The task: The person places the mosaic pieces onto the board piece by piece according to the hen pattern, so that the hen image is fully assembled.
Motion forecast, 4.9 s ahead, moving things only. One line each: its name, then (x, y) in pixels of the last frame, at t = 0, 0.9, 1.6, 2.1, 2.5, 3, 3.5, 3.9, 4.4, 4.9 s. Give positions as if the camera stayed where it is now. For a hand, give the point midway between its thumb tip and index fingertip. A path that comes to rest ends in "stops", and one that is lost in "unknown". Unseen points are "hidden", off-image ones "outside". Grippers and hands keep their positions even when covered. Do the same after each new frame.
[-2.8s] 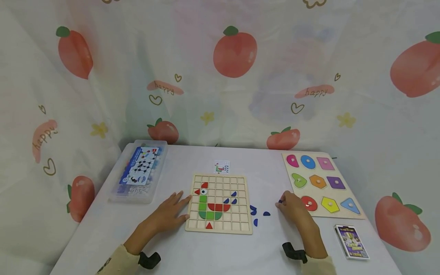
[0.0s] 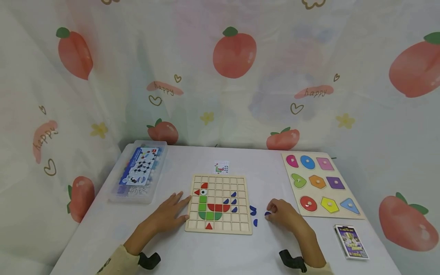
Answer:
blue semicircle mosaic piece: (267, 214) (265, 202) (247, 191) (242, 194) stops
blue semicircle mosaic piece: (252, 209) (252, 209) (252, 209) (252, 209) (252, 208) (252, 208) (252, 208) (253, 205) (255, 201) (256, 197)
right hand: (274, 213) (275, 205) (256, 193) (250, 195) (250, 196) (250, 196) (263, 203) (262, 203) (264, 204) (265, 199)

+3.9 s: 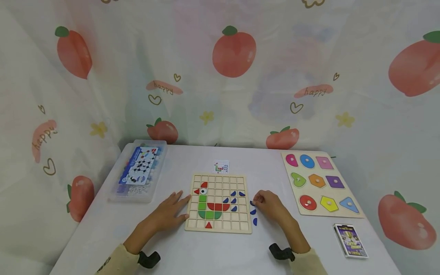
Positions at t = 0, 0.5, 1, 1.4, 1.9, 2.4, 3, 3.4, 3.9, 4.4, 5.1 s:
blue semicircle mosaic piece: (252, 204) (255, 201) (256, 196) (247, 195) (242, 200) stops
blue semicircle mosaic piece: (253, 212) (253, 212) (253, 212) (253, 212) (253, 212) (253, 212) (253, 212) (253, 211) (254, 208) (258, 206) (248, 204)
right hand: (262, 202) (263, 203) (264, 198) (254, 197) (250, 202) (250, 203) (255, 202) (261, 209) (265, 209) (266, 209) (256, 206)

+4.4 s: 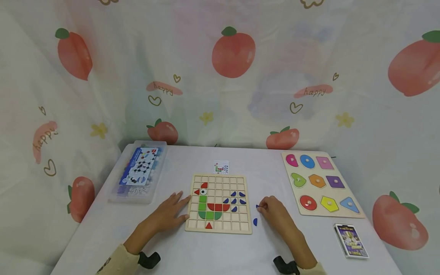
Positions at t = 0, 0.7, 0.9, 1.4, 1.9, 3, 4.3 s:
blue semicircle mosaic piece: (258, 206) (248, 204) (243, 207) stops
blue semicircle mosaic piece: (255, 222) (255, 222) hidden hidden hidden (259, 218) (244, 217)
right hand: (267, 209) (256, 206) (251, 209) (251, 212) (252, 212) (268, 219) (252, 218)

